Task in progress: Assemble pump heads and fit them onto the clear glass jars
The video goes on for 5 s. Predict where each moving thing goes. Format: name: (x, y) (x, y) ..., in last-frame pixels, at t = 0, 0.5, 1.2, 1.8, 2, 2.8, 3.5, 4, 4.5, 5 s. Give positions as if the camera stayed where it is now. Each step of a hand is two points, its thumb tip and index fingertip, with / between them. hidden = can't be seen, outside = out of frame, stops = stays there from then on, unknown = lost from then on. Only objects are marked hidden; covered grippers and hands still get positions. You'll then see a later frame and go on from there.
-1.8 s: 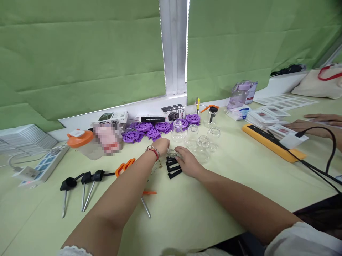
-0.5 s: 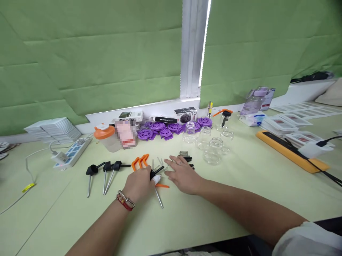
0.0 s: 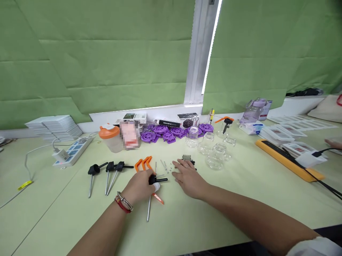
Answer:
black pump head with metal tube: (153, 179) (158, 176) (161, 189) (153, 167) (164, 153) (155, 172) (96, 168) (96, 177) stops
orange plastic lever: (158, 198) (154, 194) (153, 187) (146, 184) (134, 173) (137, 171) stops
left hand: (157, 184)/(154, 182) (161, 182)/(159, 174) (158, 194)/(164, 187) (153, 174)/(149, 169) (137, 165)/(135, 166) (159, 176)/(160, 161) (104, 169)/(98, 171) (122, 185)/(120, 167) unknown
right hand: (178, 179)/(172, 177) (167, 181)/(170, 187) (165, 160)/(165, 164) (157, 169)/(160, 175) (166, 157)/(166, 161) (162, 173)/(162, 180) (194, 158)/(192, 156) (204, 178)/(201, 168) (205, 195)/(202, 174) unknown

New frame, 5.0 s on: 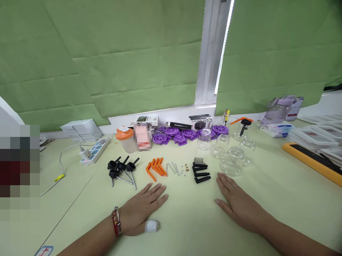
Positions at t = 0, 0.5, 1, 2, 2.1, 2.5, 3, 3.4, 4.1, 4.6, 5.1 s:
black pump head with metal tube: (130, 167) (130, 167) (131, 167) (153, 179) (160, 179) (159, 179) (152, 180) (153, 181) (158, 186) (169, 190) (171, 191)
left hand: (157, 229)/(168, 196) (161, 224)/(172, 195) (127, 172)/(132, 160) (150, 180)/(157, 170) (157, 177)/(165, 170) (162, 171)/(164, 174) (158, 168)/(159, 176) (159, 168)/(161, 174) (165, 184)/(167, 178) (174, 183)/(173, 185) (175, 183)/(175, 185)

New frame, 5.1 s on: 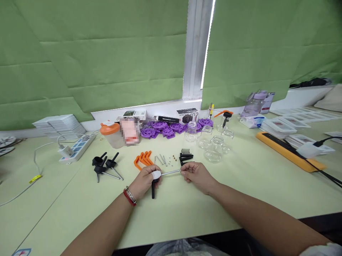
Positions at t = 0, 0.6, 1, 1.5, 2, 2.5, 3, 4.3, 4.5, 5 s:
right hand: (181, 172)/(182, 171) (181, 172)/(181, 171) (181, 172)/(181, 172) (181, 171)/(183, 175) (180, 168)/(185, 178) (181, 170)/(184, 175) (182, 166)/(184, 177) (180, 171)/(183, 173) (181, 169)/(184, 176) (181, 172)/(185, 177)

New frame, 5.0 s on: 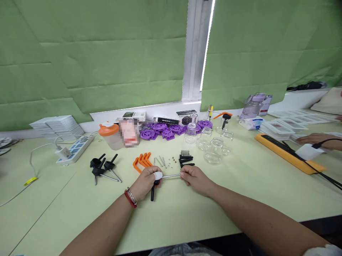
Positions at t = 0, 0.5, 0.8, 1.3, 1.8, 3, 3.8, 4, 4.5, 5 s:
black pump head with metal tube: (156, 180) (155, 179) (124, 160) (122, 171) stops
black pump head with metal tube: (108, 166) (108, 166) (108, 166) (109, 165) (109, 164) (143, 165) (145, 166) (152, 171) (155, 172) (157, 175)
left hand: (162, 175)/(162, 178) (165, 182)/(164, 178) (134, 158)/(131, 155) (128, 163)/(124, 164) (113, 167)/(112, 159) (151, 172)/(151, 157) (148, 174)/(150, 159) (157, 188)/(158, 165) (161, 196)/(157, 170) (164, 202)/(165, 172)
right hand: (181, 174)/(185, 179) (181, 172)/(184, 178) (181, 172)/(182, 177) (180, 172)/(183, 179) (180, 174)/(183, 180) (177, 161)/(177, 163) (180, 171)/(183, 172) (182, 172)/(183, 171) (184, 170)/(185, 169) (183, 168)/(185, 169)

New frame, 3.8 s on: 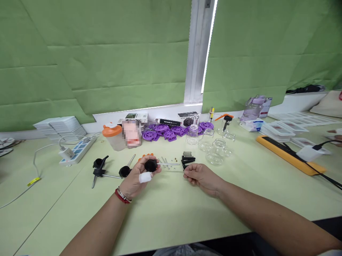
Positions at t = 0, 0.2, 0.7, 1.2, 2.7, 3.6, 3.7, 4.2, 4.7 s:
black pump head with metal tube: (151, 166) (157, 171) (160, 172) stops
left hand: (153, 174)/(154, 159) (161, 187)/(162, 166) (166, 196)/(161, 170) (168, 202)/(169, 173) stops

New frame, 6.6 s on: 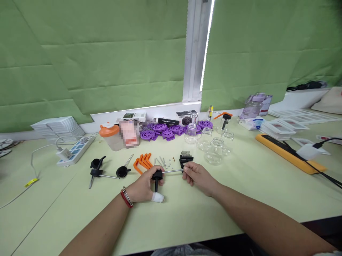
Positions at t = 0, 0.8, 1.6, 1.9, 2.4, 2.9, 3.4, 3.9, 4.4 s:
black pump head with metal tube: (157, 175) (156, 173) (113, 168) stops
black pump head with metal tube: (95, 172) (95, 172) hidden hidden (92, 175) (104, 166) (164, 173) (161, 173) (157, 181)
left hand: (164, 201)/(164, 175) (162, 195)/(162, 170) (122, 166)/(117, 163) (99, 160)/(97, 161) (102, 173)/(101, 169) (115, 162)/(114, 162) (167, 175)/(170, 166) (161, 195)/(166, 163) (166, 189)/(167, 182)
right hand: (184, 167)/(186, 174) (184, 166)/(185, 174) (184, 166)/(183, 172) (184, 166)/(183, 173) (184, 166)/(183, 173) (184, 167)/(182, 174) (178, 187)/(176, 192) (181, 176)/(184, 185) (179, 169)/(178, 171)

